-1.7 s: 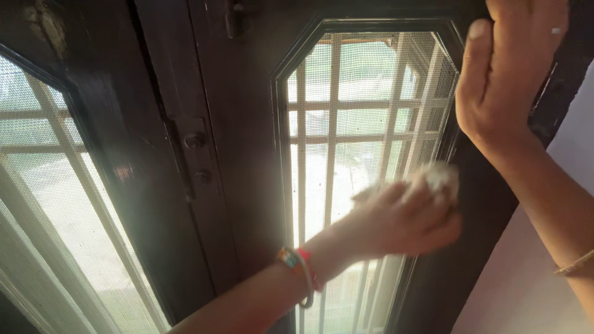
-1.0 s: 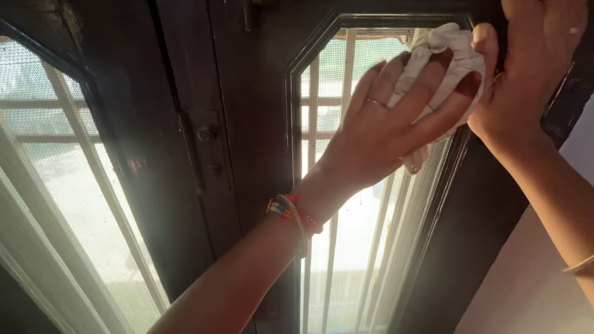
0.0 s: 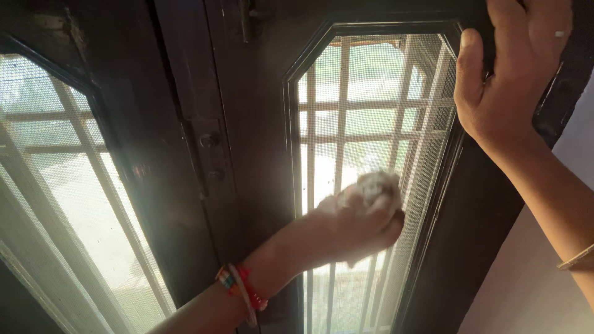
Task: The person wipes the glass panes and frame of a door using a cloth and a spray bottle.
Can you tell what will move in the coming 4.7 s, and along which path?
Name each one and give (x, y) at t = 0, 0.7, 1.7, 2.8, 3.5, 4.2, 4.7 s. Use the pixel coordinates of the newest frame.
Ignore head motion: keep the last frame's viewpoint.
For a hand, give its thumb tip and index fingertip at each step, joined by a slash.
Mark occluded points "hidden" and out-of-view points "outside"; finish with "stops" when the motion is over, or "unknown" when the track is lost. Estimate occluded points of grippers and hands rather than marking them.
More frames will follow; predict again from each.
crumpled white cloth: (375, 197) (351, 206) (353, 166) (349, 218) (400, 181) (429, 150) (413, 229)
left hand: (383, 192)/(389, 180) (359, 218)/(368, 206) (356, 189)/(369, 171) (354, 231)/(361, 222) (393, 202)/(420, 194) (434, 175)/(457, 153) (417, 256)/(431, 246)
right hand: (476, 50)/(485, 11) (477, 53)/(487, 9) (480, 58)/(488, 19) (484, 54)/(491, 10) (478, 44)/outside (480, 38)/outside (480, 45)/outside

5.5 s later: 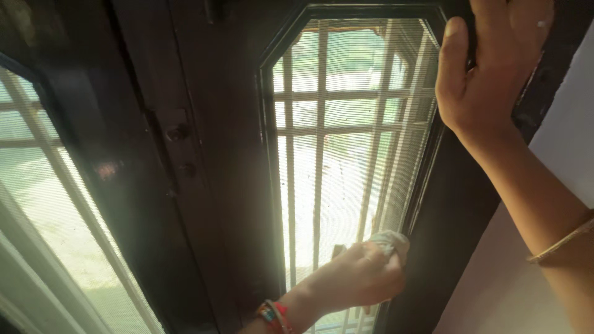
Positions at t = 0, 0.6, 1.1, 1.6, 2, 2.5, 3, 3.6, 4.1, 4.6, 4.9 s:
crumpled white cloth: (384, 249) (385, 217) (376, 199) (370, 234) (322, 178) (318, 266) (315, 215) (302, 201) (307, 262) (311, 221) (311, 248)
left hand: (388, 264)/(386, 260) (387, 233)/(397, 223) (375, 221)/(391, 202) (366, 241)/(380, 234) (327, 191)/(330, 168) (319, 279)/(326, 259) (316, 230)/(319, 205) (305, 212)/(302, 194) (311, 274)/(311, 252) (317, 232)/(319, 214) (318, 257)/(317, 236)
right hand: (465, 41)/outside (473, 28)/(462, 43) (466, 47)/(458, 50) (432, 124)/(433, 85) (437, 126)/(457, 84) (429, 139)/(443, 102) (431, 149)/(441, 114) (424, 153)/(431, 119) (423, 155)/(428, 123) stops

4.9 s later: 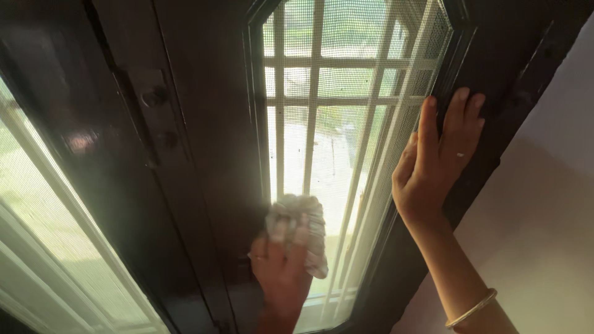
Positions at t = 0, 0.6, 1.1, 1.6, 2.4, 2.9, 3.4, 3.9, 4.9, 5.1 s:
crumpled white cloth: (299, 228) (309, 215) (292, 183) (294, 243) (302, 226) (307, 204) (334, 229) (328, 183) (357, 228) (317, 174)
left hand: (305, 237)/(305, 216) (309, 223)/(312, 207) (295, 193)/(290, 181) (302, 248)/(294, 233) (316, 231)/(284, 201) (324, 194)/(291, 181) (345, 231)/(322, 197) (335, 188)/(321, 165) (360, 228)/(360, 199) (325, 184)/(324, 168)
right hand: (419, 134)/(431, 98) (417, 135)/(426, 101) (414, 140)/(425, 106) (409, 147)/(418, 112) (409, 146)/(418, 114) (411, 146)/(421, 114) stops

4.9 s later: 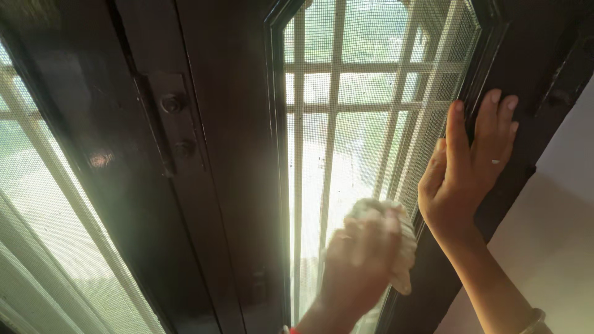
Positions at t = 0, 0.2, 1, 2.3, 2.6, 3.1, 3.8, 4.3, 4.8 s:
crumpled white cloth: (385, 237) (340, 176) (417, 166) (368, 204) (336, 192) (310, 228) (328, 229) (326, 205) (332, 133)
left hand: (387, 236)/(387, 203) (349, 187)/(347, 168) (410, 171)/(410, 138) (366, 207)/(375, 189) (338, 192)/(340, 176) (309, 221)/(303, 212) (328, 222)/(319, 205) (318, 198)/(313, 185) (313, 122)/(312, 114)
right hand: (446, 140)/(456, 104) (446, 140)/(456, 104) (441, 140)/(471, 106) (462, 150)/(473, 111) (460, 152)/(468, 115) (460, 152)/(468, 115) (464, 152)/(472, 115) (462, 150)/(472, 112) (463, 152)/(476, 116)

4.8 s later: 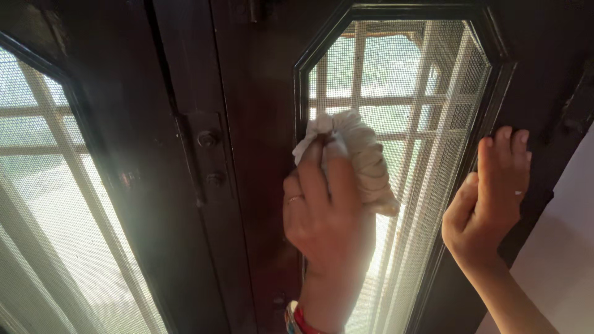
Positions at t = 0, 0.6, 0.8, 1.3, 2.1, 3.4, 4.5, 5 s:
crumpled white cloth: (349, 160) (344, 169) (340, 186) (332, 211) (331, 220) (323, 272) (335, 269) (336, 288)
left hand: (331, 149)/(330, 142) (332, 157)/(321, 150) (327, 178)/(318, 168) (327, 200)/(312, 195) (338, 212)/(317, 206) (328, 268)/(317, 253) (342, 265)/(331, 259) (345, 283)/(336, 276)
right hand: (475, 174)/(486, 140) (475, 174)/(485, 140) (474, 174)/(484, 140) (474, 173)/(484, 140) (476, 174)/(484, 139) (472, 174)/(481, 140) (464, 177)/(478, 140) (462, 176)/(476, 139)

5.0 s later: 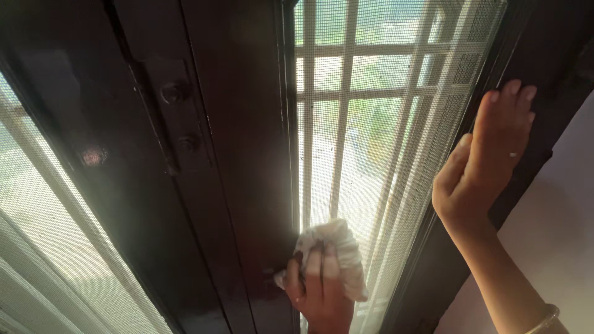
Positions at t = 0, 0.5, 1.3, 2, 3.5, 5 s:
crumpled white cloth: (329, 256) (326, 239) (333, 249) (337, 264) (387, 273) (362, 257)
left hand: (337, 251)/(329, 244) (336, 241)/(317, 233) (347, 253)/(328, 245) (355, 259)/(336, 256) (403, 273)/(390, 257) (376, 259)/(360, 245)
right hand: (472, 136)/(493, 93) (466, 138)/(488, 95) (464, 140)/(482, 99) (469, 138)/(487, 100) (468, 132)/(487, 91) (462, 130)/(483, 89)

